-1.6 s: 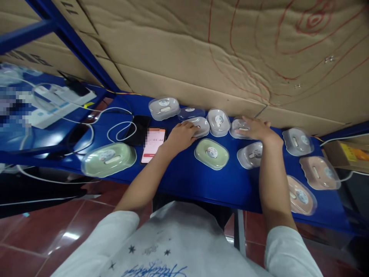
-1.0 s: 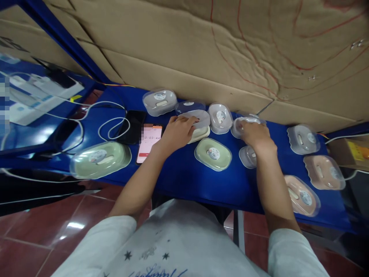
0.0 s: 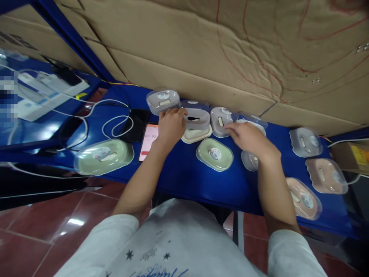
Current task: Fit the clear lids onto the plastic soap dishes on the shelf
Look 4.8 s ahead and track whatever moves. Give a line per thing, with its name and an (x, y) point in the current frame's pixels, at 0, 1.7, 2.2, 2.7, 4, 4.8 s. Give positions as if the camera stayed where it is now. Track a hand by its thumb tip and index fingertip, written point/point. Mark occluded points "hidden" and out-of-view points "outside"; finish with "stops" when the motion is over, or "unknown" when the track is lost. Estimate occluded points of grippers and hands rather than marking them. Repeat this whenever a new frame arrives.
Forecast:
green oval soap dish tray: (214, 155) (214, 155) (212, 152) (220, 137) (228, 121) (228, 121)
clear oval lid with sticker: (215, 153) (211, 150) (235, 148) stops
grey oval soap dish tray: (251, 160) (251, 160) (251, 160) hidden (258, 159) (262, 145)
clear scalloped lid with sticker: (163, 99) (167, 98) (172, 99) stops
grey scalloped soap dish tray: (163, 102) (174, 105) (178, 105) (170, 105) stops
left hand: (181, 118)/(187, 115) (170, 111)/(172, 102) (177, 108)/(179, 108) (194, 112)/(199, 109) (220, 184)/(231, 176) (208, 171)/(215, 160)
right hand: (230, 129)/(222, 126) (215, 161)/(206, 143) (218, 165)/(212, 161) (232, 146)/(224, 145) (272, 164)/(265, 156) (265, 156)/(259, 148)

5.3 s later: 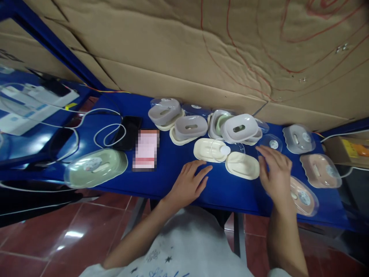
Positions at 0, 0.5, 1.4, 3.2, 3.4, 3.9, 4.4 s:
pink oval soap dish tray: (302, 197) (261, 175) (169, 126) (206, 133) (207, 134) (206, 134) (204, 134)
grey scalloped soap dish tray: (298, 139) (298, 139) (298, 139) (298, 139) (298, 139) (290, 141) hidden
clear scalloped lid with sticker: (300, 138) (300, 138) (300, 138) (321, 130) (278, 113) hidden hidden
left hand: (206, 177)/(213, 168) (236, 214)/(243, 192) (192, 139)/(170, 113) (190, 123)/(190, 111) (202, 135)/(207, 127) (201, 138)/(207, 137) (206, 140)/(210, 127)

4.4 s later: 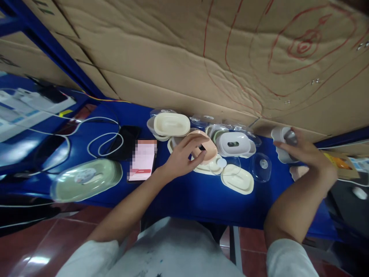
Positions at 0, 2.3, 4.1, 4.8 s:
cream oval soap dish base: (172, 124) (172, 124) (171, 131) (169, 133)
pink scalloped soap dish tray: (299, 172) hidden (270, 142) (273, 148)
left hand: (205, 153)/(209, 141) (214, 150)/(215, 130) (186, 123)/(179, 109) (191, 197)/(201, 190)

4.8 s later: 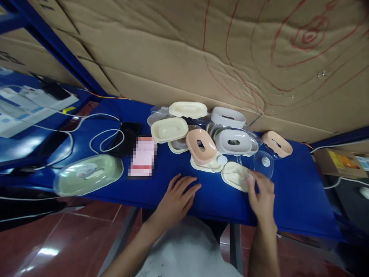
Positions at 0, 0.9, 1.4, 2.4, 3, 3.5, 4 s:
clear oval lid with sticker: (227, 161) (227, 161) (227, 161) (227, 161) (222, 173) (199, 185) (197, 187)
cream oval soap dish base: (238, 177) (185, 185) hidden hidden hidden hidden hidden
pink oval soap dish tray: (201, 145) (201, 146) (186, 188) (185, 185) (197, 187) stops
left hand: (190, 193)/(200, 187) (179, 200)/(185, 195) (174, 198)/(180, 185) (175, 199)/(181, 184) (191, 202)/(189, 176) (191, 207)/(194, 181) (187, 205)/(194, 183)
right hand: (253, 176)/(250, 169) (199, 167)/(200, 151) (203, 207)/(191, 198) (193, 204)/(183, 197) (235, 193)/(231, 189) (205, 203)/(206, 186) (206, 204)/(203, 190)

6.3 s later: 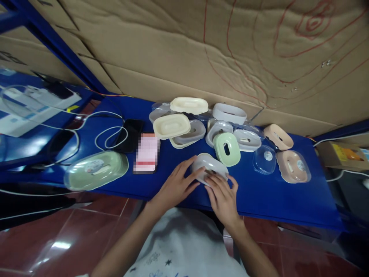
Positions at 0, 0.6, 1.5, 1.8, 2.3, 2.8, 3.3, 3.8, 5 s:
green oval soap dish tray: (227, 148) (227, 148) (223, 155) (226, 153) (211, 164) (204, 171) (199, 172) (220, 162) (221, 166)
grey oval soap dish tray: (210, 169) (205, 163) (198, 168) (200, 166) (201, 179) (193, 188) (197, 184) (200, 181) (194, 189)
clear oval lid with sticker: (265, 159) (265, 159) (265, 159) (265, 159) (265, 159) (265, 159) (265, 159) (265, 159) (198, 178)
left hand: (197, 181)/(205, 168) (191, 178)/(199, 171) (185, 176)/(193, 172) (189, 176)/(195, 170) (192, 179)/(197, 166) (188, 186)/(188, 171) (188, 186)/(193, 172) (189, 190)/(195, 184) (188, 192)/(194, 174)
right hand: (208, 186)/(203, 175) (205, 182)/(196, 176) (223, 172)/(218, 163) (227, 167)/(226, 158) (218, 183)/(213, 174) (211, 190)/(204, 179) (204, 189)/(199, 180) (227, 178)/(225, 169) (206, 197)/(198, 185)

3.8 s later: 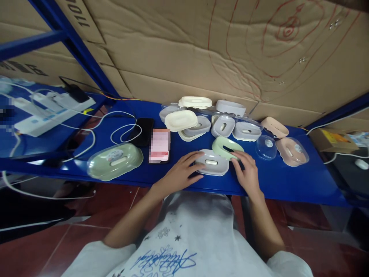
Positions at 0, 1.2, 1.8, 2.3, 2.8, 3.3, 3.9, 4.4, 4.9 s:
green oval soap dish tray: (227, 148) (228, 150) (228, 150) (228, 150) (234, 150) (242, 151) stops
grey oval soap dish tray: (212, 163) (208, 169) (209, 174) (269, 158) (271, 156) stops
clear oval lid with sticker: (266, 147) (208, 164) (209, 170) (269, 156) (272, 155) stops
grey oval soap dish tray: (197, 126) (197, 126) (197, 126) (197, 126) (201, 135) (199, 137) (197, 137) (201, 145) (205, 163)
cream oval soap dish base: (191, 136) (191, 136) (191, 136) (191, 136) (203, 144) (207, 147) (207, 165) (205, 168) (206, 176)
left hand: (201, 175)/(207, 168) (201, 176)/(206, 157) (202, 183)/(206, 164) (200, 157)/(206, 146) (195, 143)/(202, 139) (198, 149)/(205, 140) (198, 163)/(203, 152) (196, 153)/(199, 152) (202, 182)/(204, 174)
right hand: (235, 160)/(232, 153) (218, 179)/(211, 166) (214, 187)/(210, 172) (270, 168)/(274, 156) (235, 162)/(232, 154) (237, 163)/(235, 153) (221, 173)/(212, 165) (220, 173)/(217, 157) (215, 180)/(211, 165)

